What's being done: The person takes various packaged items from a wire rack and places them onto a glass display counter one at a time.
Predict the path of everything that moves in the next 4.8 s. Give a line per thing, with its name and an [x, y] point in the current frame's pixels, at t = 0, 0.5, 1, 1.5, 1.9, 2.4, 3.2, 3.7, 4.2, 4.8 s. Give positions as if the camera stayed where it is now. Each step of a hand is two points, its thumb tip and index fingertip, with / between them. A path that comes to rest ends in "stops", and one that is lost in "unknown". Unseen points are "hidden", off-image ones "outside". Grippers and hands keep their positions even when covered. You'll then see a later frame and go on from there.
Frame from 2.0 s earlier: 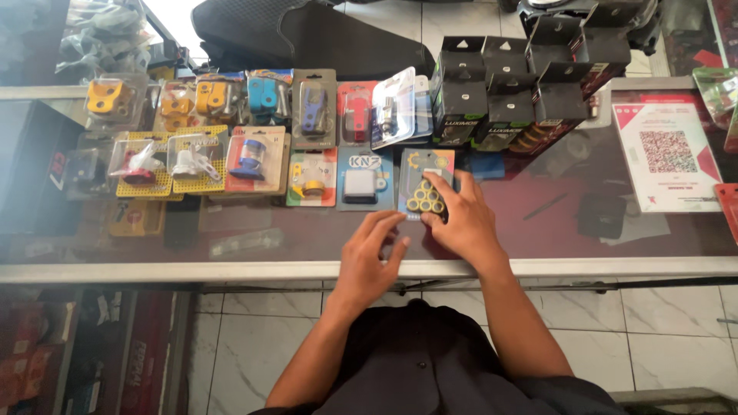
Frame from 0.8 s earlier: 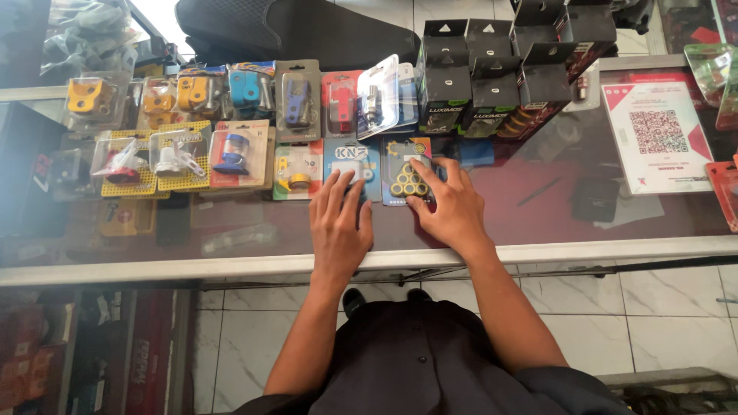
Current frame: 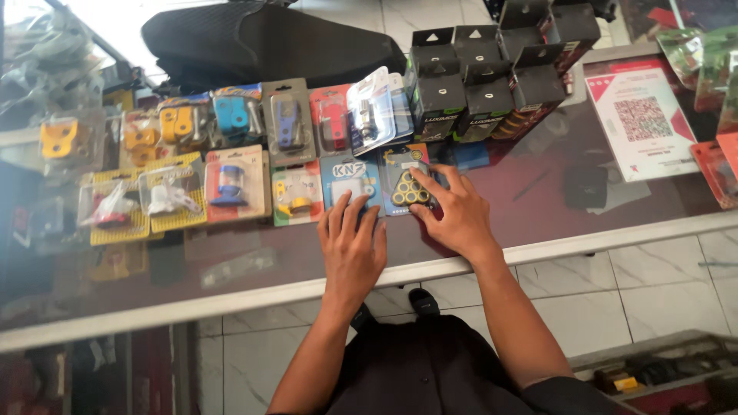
left hand: [380, 224]/[376, 208] [396, 233]/[393, 219] [543, 278]/[552, 264] outside outside outside outside outside outside outside
right hand: [411, 210]/[411, 171] [438, 212]/[440, 185] [608, 306]/[616, 286] outside outside outside outside outside outside outside

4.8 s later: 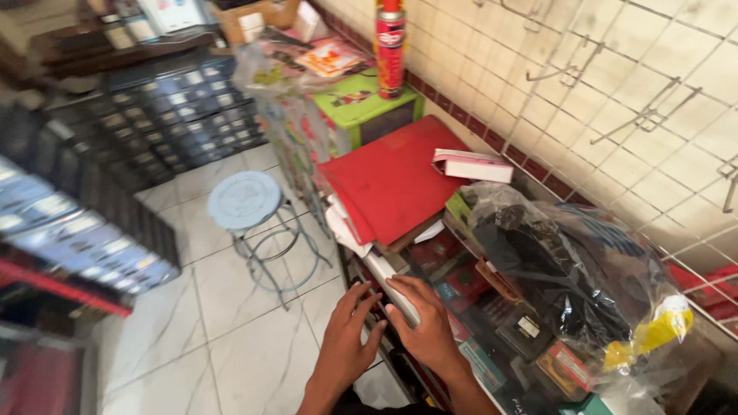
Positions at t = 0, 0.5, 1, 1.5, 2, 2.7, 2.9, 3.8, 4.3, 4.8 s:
left hand: [383, 325]/[378, 295] [369, 217]/[371, 196] [362, 144]/[370, 124] outside outside outside outside unknown
right hand: [391, 306]/[390, 280] [382, 216]/[387, 192] [424, 116]/[422, 102] outside outside outside outside outside outside outside

